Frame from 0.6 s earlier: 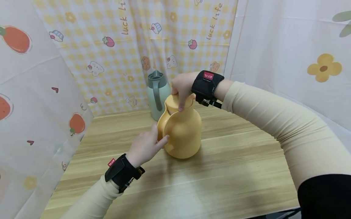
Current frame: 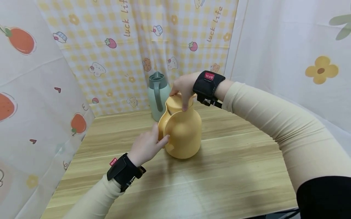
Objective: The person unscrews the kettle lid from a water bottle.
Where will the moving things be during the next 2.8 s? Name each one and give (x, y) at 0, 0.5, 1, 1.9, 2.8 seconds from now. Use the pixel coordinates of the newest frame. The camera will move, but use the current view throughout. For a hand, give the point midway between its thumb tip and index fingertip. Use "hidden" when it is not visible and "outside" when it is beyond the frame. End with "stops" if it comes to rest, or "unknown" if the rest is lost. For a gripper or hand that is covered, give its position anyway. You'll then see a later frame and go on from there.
left hand: (163, 135) (162, 135) (163, 136) (186, 140) (175, 90)
right hand: (176, 104) (175, 103) (179, 98) (190, 122) (189, 127)

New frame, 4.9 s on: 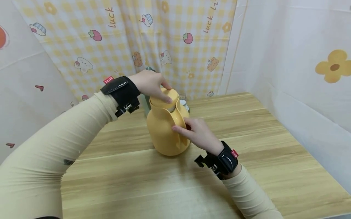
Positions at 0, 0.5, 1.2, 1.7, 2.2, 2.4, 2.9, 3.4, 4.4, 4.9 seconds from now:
left hand: (168, 94) (167, 97) (168, 92) (160, 95) (162, 97) (164, 97) (166, 96) (165, 98) (170, 93) (163, 88)

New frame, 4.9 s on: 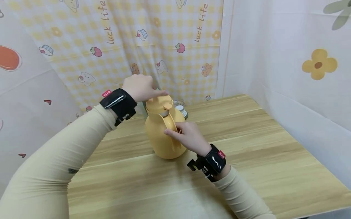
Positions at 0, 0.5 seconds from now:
left hand: (155, 94) (140, 122)
right hand: (168, 135) (145, 141)

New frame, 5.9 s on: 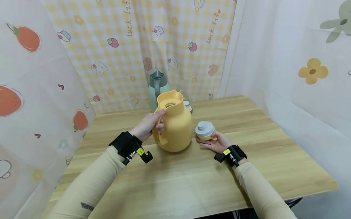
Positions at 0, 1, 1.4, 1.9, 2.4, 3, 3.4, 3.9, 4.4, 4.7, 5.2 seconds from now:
yellow kettle: (173, 123) (156, 126) (155, 129) (154, 131) (154, 132) (155, 131) (153, 131) (146, 133) (140, 133) (134, 134) (129, 129)
yellow and white kettle lid: (205, 131) (193, 138) (193, 139) (192, 138) (192, 138) (193, 138) (192, 138) (192, 139) (192, 139) stops
left hand: (161, 117) (146, 119) (147, 121) (147, 125) (147, 125) (146, 128) (143, 129) (134, 131) (126, 131) (120, 131) (113, 127)
right hand: (205, 133) (198, 150) (198, 152) (197, 152) (196, 152) (196, 154) (196, 153) (197, 153) (198, 153) (198, 153) (199, 149)

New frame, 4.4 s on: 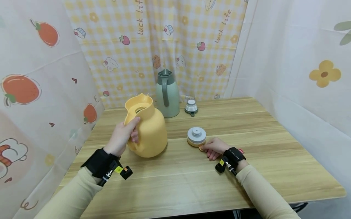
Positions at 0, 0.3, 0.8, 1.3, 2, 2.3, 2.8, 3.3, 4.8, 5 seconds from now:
yellow kettle: (146, 127) (140, 127) (135, 123) (130, 119) (124, 117) (122, 114) (118, 107) (117, 102) (117, 99) (117, 98)
left hand: (133, 124) (128, 124) (121, 120) (114, 116) (109, 112) (107, 108) (104, 100) (104, 94) (105, 93) (102, 97)

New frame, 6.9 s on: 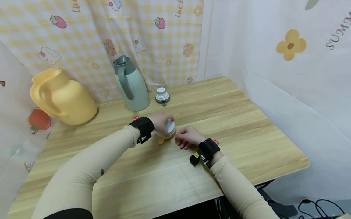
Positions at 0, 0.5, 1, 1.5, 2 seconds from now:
yellow and white kettle lid: (167, 129) (147, 132) (119, 134) (110, 128) hidden
left hand: (168, 128) (148, 130) (121, 131) (112, 124) unknown

